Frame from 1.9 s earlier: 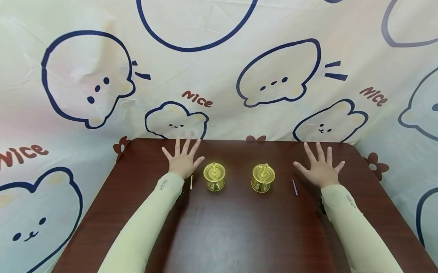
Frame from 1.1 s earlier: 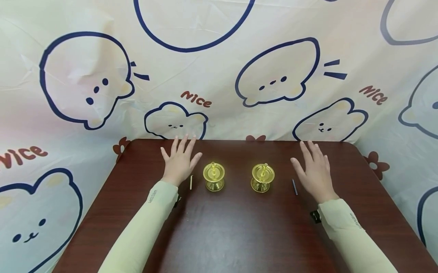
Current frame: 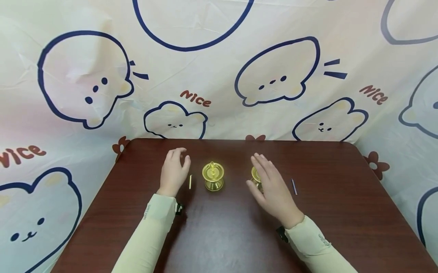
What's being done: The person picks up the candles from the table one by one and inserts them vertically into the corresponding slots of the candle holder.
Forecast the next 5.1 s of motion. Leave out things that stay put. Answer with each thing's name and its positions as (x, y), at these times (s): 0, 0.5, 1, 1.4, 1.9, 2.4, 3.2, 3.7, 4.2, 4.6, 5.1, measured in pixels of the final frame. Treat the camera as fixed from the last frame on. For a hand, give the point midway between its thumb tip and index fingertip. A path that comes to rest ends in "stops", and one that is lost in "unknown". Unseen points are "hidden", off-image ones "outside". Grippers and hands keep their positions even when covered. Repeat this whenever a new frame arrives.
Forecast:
left hand: (183, 153) (183, 161) (183, 165) (183, 172) (186, 178) (187, 180) (186, 181) (186, 181) (184, 178) (184, 176) (185, 173)
right hand: (246, 170) (230, 174) (221, 177) (217, 179) stops

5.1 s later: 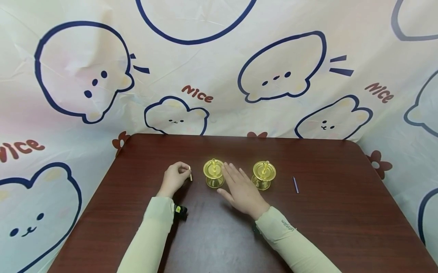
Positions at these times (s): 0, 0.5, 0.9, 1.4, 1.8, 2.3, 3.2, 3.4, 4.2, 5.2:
thin yellow candle: (190, 174) (191, 168) (193, 165) (195, 162) (196, 160) (198, 156) (204, 153) (205, 152) (211, 155) (213, 157)
left hand: (186, 170) (186, 165) (188, 162) (190, 159) (190, 156) (192, 153) (198, 149) (200, 149) (205, 151) (208, 154)

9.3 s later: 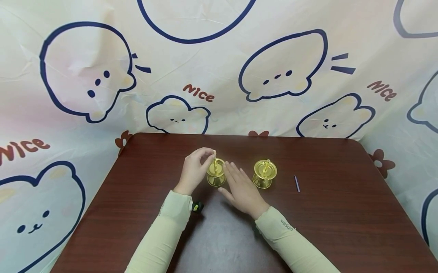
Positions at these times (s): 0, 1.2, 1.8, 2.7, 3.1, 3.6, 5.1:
left hand: (211, 154) (210, 156) (206, 158) (206, 170) (209, 173) (219, 179) (251, 183)

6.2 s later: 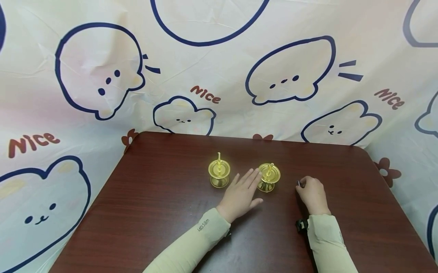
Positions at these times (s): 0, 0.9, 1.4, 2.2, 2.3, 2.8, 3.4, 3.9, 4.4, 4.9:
thin blue candle: (299, 184) (298, 184) (297, 184) (297, 183) (297, 182) (293, 178) (291, 174) (289, 173) (287, 172) (288, 169)
right hand: (295, 185) (295, 187) (294, 190) (292, 184) (291, 183) (289, 180) (287, 174) (287, 170) (286, 168) (286, 165)

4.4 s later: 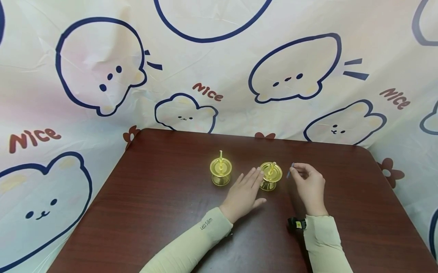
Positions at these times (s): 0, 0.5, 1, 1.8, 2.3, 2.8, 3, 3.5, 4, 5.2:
thin blue candle: (289, 171) (290, 168) (290, 166) (288, 163) (284, 159) (282, 158) (281, 158) (279, 158) stops
right hand: (288, 167) (288, 164) (289, 162) (287, 158) (283, 156) (281, 153) (280, 153) (278, 154) (278, 154) (274, 157)

